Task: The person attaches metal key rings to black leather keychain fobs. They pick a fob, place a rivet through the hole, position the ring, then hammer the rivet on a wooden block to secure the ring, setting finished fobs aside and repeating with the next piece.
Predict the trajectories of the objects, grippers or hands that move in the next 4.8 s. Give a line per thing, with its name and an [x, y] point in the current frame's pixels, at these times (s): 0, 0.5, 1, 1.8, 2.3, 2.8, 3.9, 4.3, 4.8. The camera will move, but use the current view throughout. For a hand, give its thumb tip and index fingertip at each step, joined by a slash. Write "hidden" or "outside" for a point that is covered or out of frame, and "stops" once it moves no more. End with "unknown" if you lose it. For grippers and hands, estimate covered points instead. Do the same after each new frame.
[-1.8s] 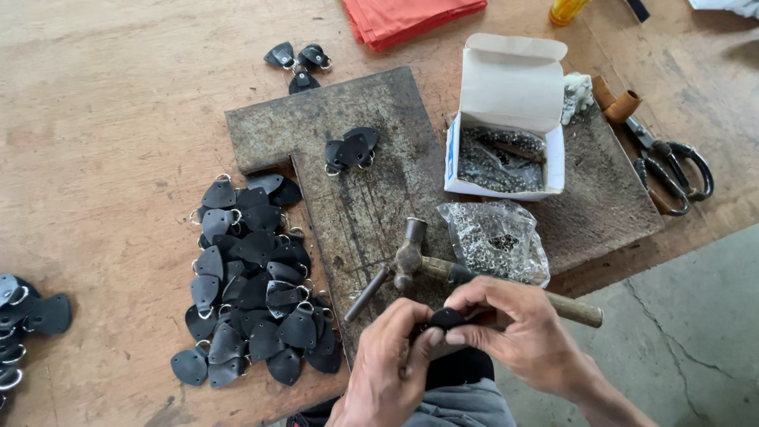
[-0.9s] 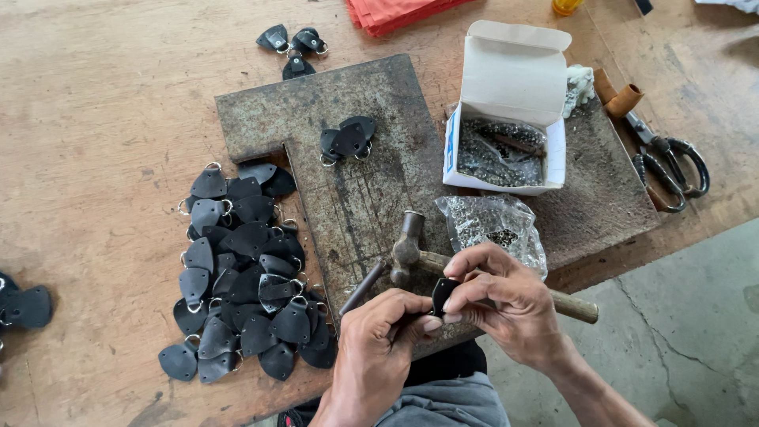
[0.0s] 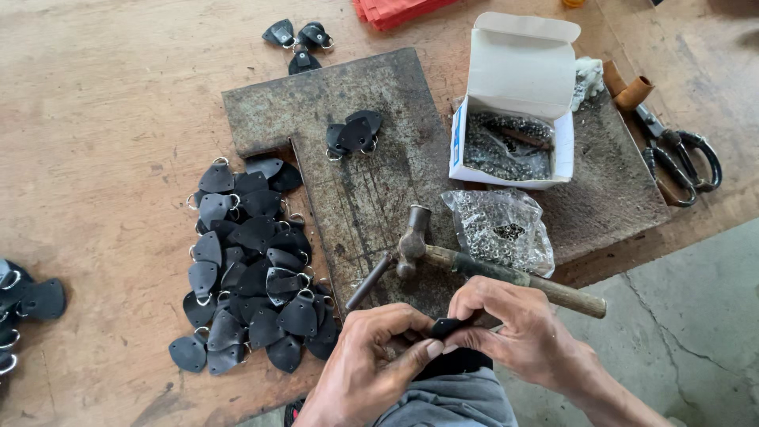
ball-peen hammer with wooden handle: [477, 267] [477, 267] [477, 267] [477, 267] [477, 267] [481, 286] [487, 288] [467, 256] [467, 256]
steel rivet setter rod: [369, 282] [369, 282] [348, 289] [390, 398] [395, 407] outside [376, 379] [374, 344] [383, 284]
black leather fob with ring: [445, 327] [432, 317] [396, 337] [413, 391] [407, 393] [407, 393] [407, 393] [407, 365] [424, 340]
left hand: [437, 347]/[428, 336] [429, 339]/[422, 319] [346, 317]/[342, 294] outside/[396, 419] outside outside outside [380, 406]/[375, 390] [374, 316]/[367, 290]
right hand: [448, 343]/[460, 318] [440, 332]/[439, 307] [403, 351]/[390, 323] outside outside/[439, 423] [443, 396]/[462, 384] [448, 392]/[446, 349] outside/[387, 387] [429, 365]/[433, 366]

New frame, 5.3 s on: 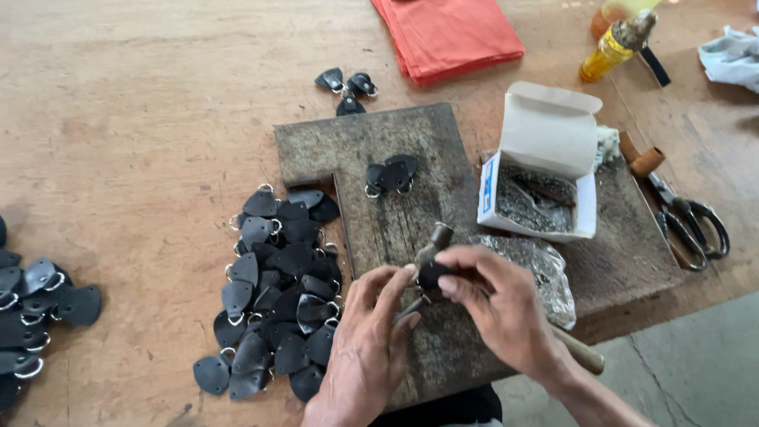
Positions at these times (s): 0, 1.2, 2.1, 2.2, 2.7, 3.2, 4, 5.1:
steel rivet setter rod: [406, 311] [391, 329] stops
black leather fob with ring: [434, 276] [369, 147] stops
black leather fob with ring: hidden [316, 206] [507, 321] [507, 323] [528, 327] [529, 327] [525, 325] [548, 352]
left hand: [413, 322]/[407, 269] [326, 218]/[318, 194] [502, 333]/[500, 308] [504, 332]/[498, 311] [504, 333]/[515, 322] [506, 335]/[514, 321] [499, 331]/[510, 318] [518, 341]/[532, 334]
right hand: [445, 287]/[444, 262] [510, 246]/[510, 236] [561, 280]/[564, 273] [561, 284]/[566, 279] [553, 284]/[545, 277] [556, 285]/[545, 276] [550, 282]/[543, 277] [560, 346]/[552, 328]

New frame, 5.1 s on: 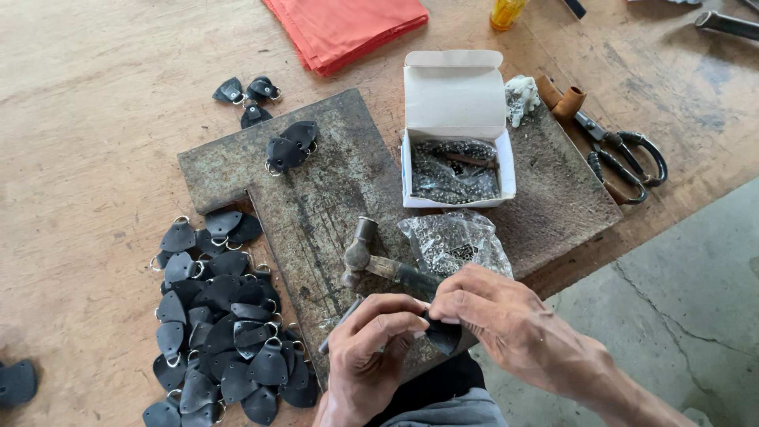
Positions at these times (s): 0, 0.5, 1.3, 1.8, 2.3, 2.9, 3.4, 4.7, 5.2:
black leather fob with ring: [441, 333] [441, 321] [419, 223] [420, 220] [430, 250] [413, 273] [408, 267] [405, 279] [413, 283]
left hand: [417, 327]/[421, 319] [425, 312]/[427, 297] [411, 221]/[415, 218] [410, 219]/[415, 217] [422, 269]/[426, 259] [401, 306]/[405, 293] [392, 291]/[404, 281] [386, 303]/[400, 298] [399, 312]/[409, 303]
right hand: [456, 323]/[438, 309] [445, 318]/[442, 293] [459, 140]/[456, 144] [460, 139]/[467, 142] [433, 265]/[436, 253] [407, 303]/[411, 289] [408, 284]/[412, 277] [409, 305]/[396, 294] [407, 307]/[405, 298]

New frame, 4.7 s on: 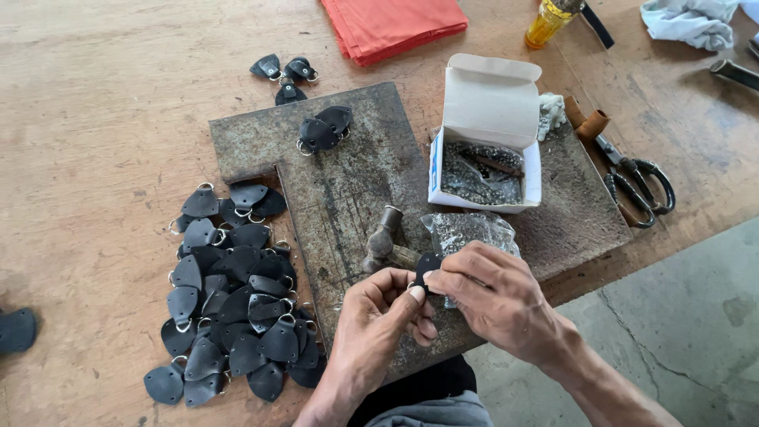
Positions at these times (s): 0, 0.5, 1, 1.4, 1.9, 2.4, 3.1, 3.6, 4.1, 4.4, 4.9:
ball-peen hammer with wooden handle: [446, 275] [446, 275] [446, 275] [446, 275] [446, 275] [446, 275] [446, 275] [453, 286] [518, 374] outside [461, 321]
steel rivet setter rod: [356, 313] [356, 313] [356, 313] [361, 302] [341, 351] [378, 391] [380, 418] outside outside outside [362, 418]
black leather fob with ring: [427, 270] [435, 275] [433, 317] [418, 330] [392, 361] [402, 421] outside outside stops
left hand: [418, 286]/[429, 285] [433, 295]/[441, 289] [430, 335]/[421, 320] [377, 331]/[361, 310] [357, 376]/[353, 355] outside/[387, 417] outside outside outside outside outside
right hand: [441, 290]/[431, 277] [441, 291]/[441, 283] [443, 326]/[444, 306] [423, 334]/[417, 316] [403, 397]/[398, 378] outside outside [408, 343]/[427, 313] outside outside [438, 402]/[433, 353]

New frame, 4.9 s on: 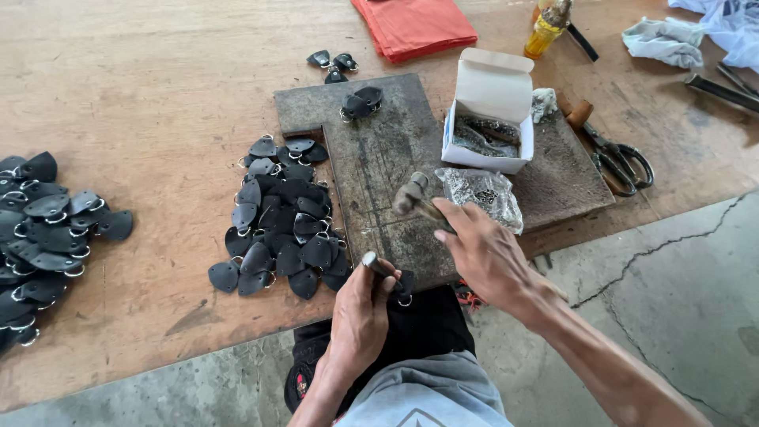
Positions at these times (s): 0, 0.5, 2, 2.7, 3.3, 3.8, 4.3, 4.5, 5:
ball-peen hammer with wooden handle: [463, 234] [451, 220] stops
steel rivet setter rod: [382, 268] [381, 243] [388, 193] stops
black leather fob with ring: [403, 286] [407, 266] [346, 86] stops
black leather fob with ring: hidden hidden [302, 151] [421, 150] [463, 157] [476, 161] [480, 157] [477, 148] [454, 144]
left hand: [387, 278]/[387, 274] [389, 243]/[384, 239] [315, 154]/[304, 139] [420, 159]/[414, 146] [448, 164]/[453, 149] [454, 167]/[466, 151] [458, 160]/[472, 144] [460, 152]/[465, 137] [450, 146]/[447, 150]
right hand: [441, 236]/[438, 204] [402, 276]/[399, 235] [425, 116]/[417, 100] [479, 151]/[476, 148] [487, 144]/[489, 144] [480, 152]/[481, 145] [484, 155]/[480, 140] [488, 146]/[478, 137] [490, 96]/[486, 99]

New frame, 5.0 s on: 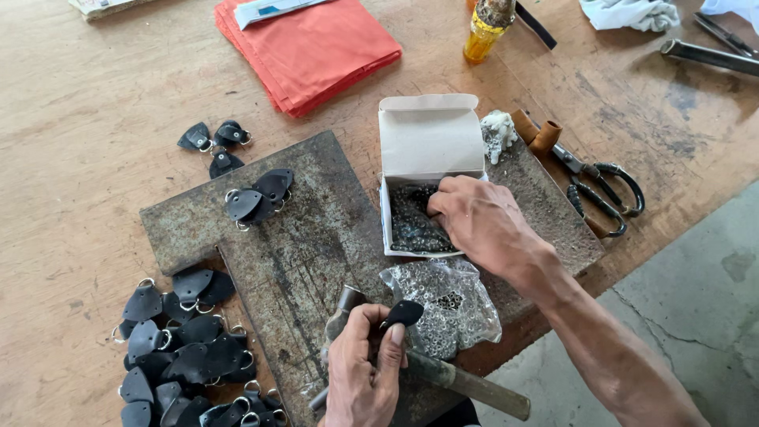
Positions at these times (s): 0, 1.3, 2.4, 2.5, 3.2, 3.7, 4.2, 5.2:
steel rivet setter rod: [323, 397] [323, 397] [323, 397] [323, 397] [323, 397] [342, 422] outside outside
black leather fob with ring: [403, 313] [403, 337] [383, 381] [383, 383] outside outside outside outside
left hand: [398, 325]/[396, 320] [392, 355]/[398, 343] [379, 412]/[385, 389] [382, 415]/[386, 393] outside outside outside outside
right hand: [440, 210]/[436, 210] [431, 359]/[421, 348] [395, 406]/[390, 403] [392, 407]/[388, 403] outside outside outside outside

